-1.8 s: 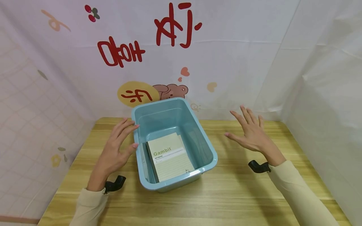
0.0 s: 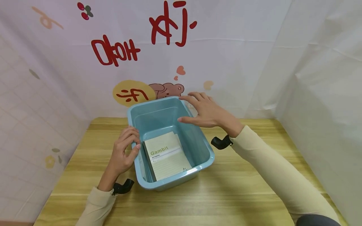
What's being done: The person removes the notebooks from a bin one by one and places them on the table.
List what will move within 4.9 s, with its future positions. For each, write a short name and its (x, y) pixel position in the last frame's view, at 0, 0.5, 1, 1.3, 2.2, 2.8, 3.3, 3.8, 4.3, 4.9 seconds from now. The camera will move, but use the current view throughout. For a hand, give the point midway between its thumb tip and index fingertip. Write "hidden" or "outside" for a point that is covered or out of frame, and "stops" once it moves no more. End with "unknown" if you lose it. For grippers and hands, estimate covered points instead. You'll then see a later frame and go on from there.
pale green Gambit notebook: (166, 156) (166, 156) (166, 156) (166, 156) (166, 156) (166, 156) (167, 156) (167, 155) (169, 151) (166, 144)
right hand: (180, 109) (161, 117) (149, 125) (148, 129) (146, 145) (147, 148) (147, 145) (146, 145) (146, 141) (143, 135)

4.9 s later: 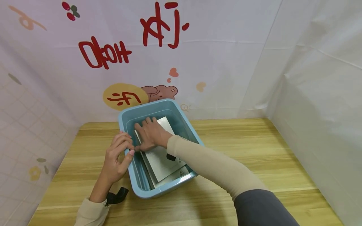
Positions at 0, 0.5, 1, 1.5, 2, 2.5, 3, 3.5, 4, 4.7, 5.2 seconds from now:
pale green Gambit notebook: (160, 149) (158, 140) (157, 134) (164, 122) (194, 105) (218, 112) (224, 119) (223, 130) (220, 136) (215, 139) (214, 139)
right hand: (136, 139) (134, 127) (134, 112) (143, 96) (177, 75) (205, 86) (214, 98) (210, 112) (205, 120) (200, 124) (201, 123)

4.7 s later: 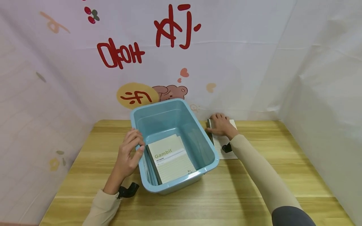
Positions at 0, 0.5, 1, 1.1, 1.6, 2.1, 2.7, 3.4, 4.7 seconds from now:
right hand: (209, 124) (210, 123) (208, 118) (208, 117) (205, 106) (191, 97) (167, 108) (149, 129) (149, 150)

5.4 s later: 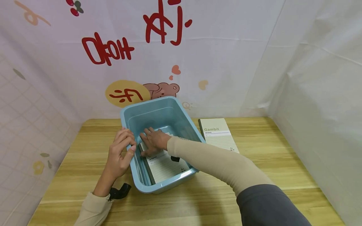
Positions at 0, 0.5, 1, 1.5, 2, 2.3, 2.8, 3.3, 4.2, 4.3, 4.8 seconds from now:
pale green Gambit notebook: (163, 158) (163, 157) (163, 157) (163, 151) (162, 147) (162, 144) (161, 138) (162, 130) (175, 112) (178, 110) (207, 108)
right hand: (141, 146) (141, 145) (143, 148) (140, 142) (139, 138) (138, 135) (136, 125) (135, 111) (149, 85) (152, 82) (185, 83)

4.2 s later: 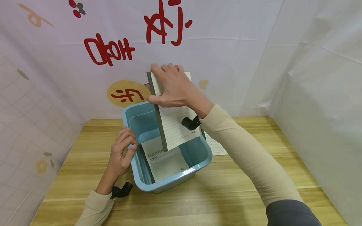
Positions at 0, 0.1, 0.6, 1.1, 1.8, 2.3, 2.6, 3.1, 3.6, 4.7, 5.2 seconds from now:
pale green Gambit notebook: (175, 111) (177, 109) (206, 107) (227, 114) (252, 125) (256, 131) (256, 133) (253, 136) (248, 138) stops
right hand: (150, 85) (153, 82) (186, 83) (213, 92) (238, 106) (241, 114) (241, 117) (236, 119) (232, 121) (217, 112) (205, 104)

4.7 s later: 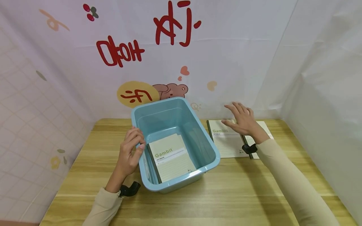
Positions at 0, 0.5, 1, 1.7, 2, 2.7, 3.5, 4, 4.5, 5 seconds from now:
right hand: (225, 113) (213, 105) (192, 102) (169, 103) (158, 111) (148, 126) (147, 142) (149, 148) stops

